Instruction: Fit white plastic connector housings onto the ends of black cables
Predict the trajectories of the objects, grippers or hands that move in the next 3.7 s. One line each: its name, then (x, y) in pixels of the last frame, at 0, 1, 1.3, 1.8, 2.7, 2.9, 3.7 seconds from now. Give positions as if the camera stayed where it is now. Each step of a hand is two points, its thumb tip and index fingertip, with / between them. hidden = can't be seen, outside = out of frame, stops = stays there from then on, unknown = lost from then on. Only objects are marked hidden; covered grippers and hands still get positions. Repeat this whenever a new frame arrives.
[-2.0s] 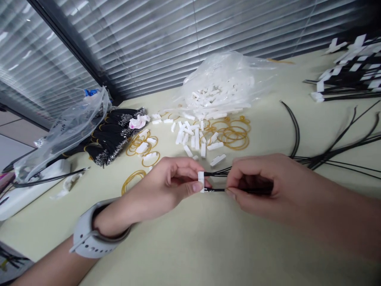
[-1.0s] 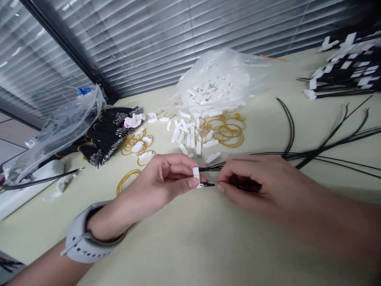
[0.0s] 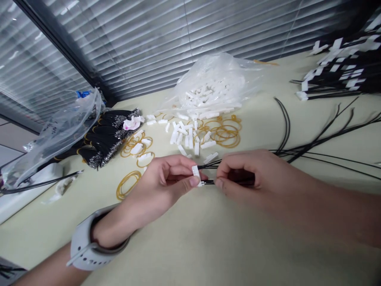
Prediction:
small bunch of black cables: (212, 175) (216, 174) (216, 171) (215, 173) (212, 174) (213, 174) (232, 175)
left hand: (207, 182)/(201, 175) (204, 183)/(212, 180) (207, 183)/(211, 180) (209, 181)/(204, 189) (207, 179)/(209, 186) stops
right hand: (224, 185)/(226, 194) (220, 183)/(221, 195) (221, 183)/(227, 195) (221, 177)/(224, 188) (222, 172)/(225, 184) (223, 173)/(225, 185) (229, 187)/(218, 182)

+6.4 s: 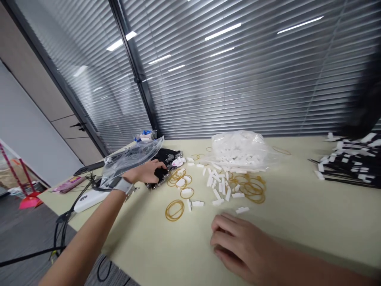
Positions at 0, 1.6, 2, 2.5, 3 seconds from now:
thick bundle of black cables: (156, 172) (137, 73) (253, 55) (289, 172) (233, 216)
yellow rubber band: hidden (139, 74) (265, 79) (253, 181) hidden
yellow rubber band: hidden (153, 101) (276, 131) (353, 153) (246, 183)
left hand: (161, 173)/(165, 165) (118, 35)/(114, 34) (222, 9)/(218, 9) (237, 126)/(255, 146) (269, 224)/(252, 228)
right hand: (219, 247)/(221, 255) (226, 222)/(216, 209) (241, 134)/(240, 133) (313, 150)/(344, 160) (289, 207)/(287, 191)

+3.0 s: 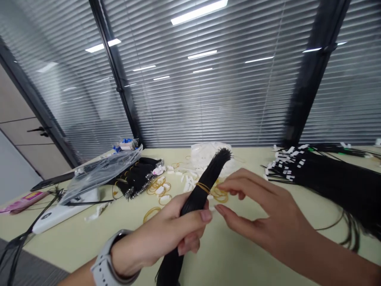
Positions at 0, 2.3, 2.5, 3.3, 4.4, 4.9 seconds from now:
thick bundle of black cables: (189, 211) (162, 277) (163, 259) (178, 271) hidden hidden
yellow rubber band: hidden (176, 241) (166, 237) (179, 232) hidden (183, 257)
right hand: (224, 201)/(222, 190) (170, 268)/(168, 257) (180, 249)/(183, 251) (191, 234)/(193, 245) (180, 230)/(174, 240) (208, 264)/(190, 264)

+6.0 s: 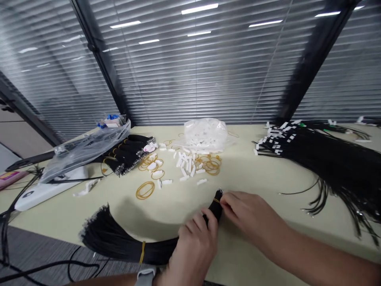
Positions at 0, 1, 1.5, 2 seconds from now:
thick bundle of black cables: (161, 252) (122, 242) (98, 236) (193, 235)
yellow rubber band: (217, 201) (180, 153) hidden hidden
yellow rubber band: (143, 253) (145, 251) (146, 249) (199, 210)
right hand: (228, 203)/(226, 210) (181, 154)/(183, 156) (156, 270)/(158, 237) (210, 167)/(207, 168)

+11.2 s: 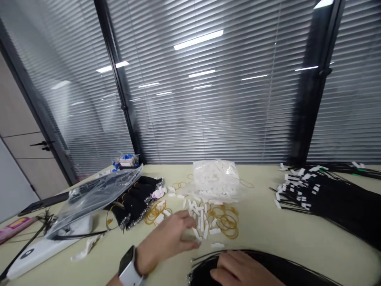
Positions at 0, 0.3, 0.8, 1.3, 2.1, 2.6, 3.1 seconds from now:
white connector housing: hidden (199, 238) (200, 226) (201, 226) (205, 229) (206, 231) (207, 234)
single black cable: hidden hidden (214, 254) (224, 237) (224, 240) stops
left hand: (199, 243)/(196, 230) (199, 246)/(196, 238) (204, 229)/(200, 230) (209, 235)/(206, 228) (209, 239)/(210, 233) (211, 243)/(211, 238) (211, 243)/(212, 237)

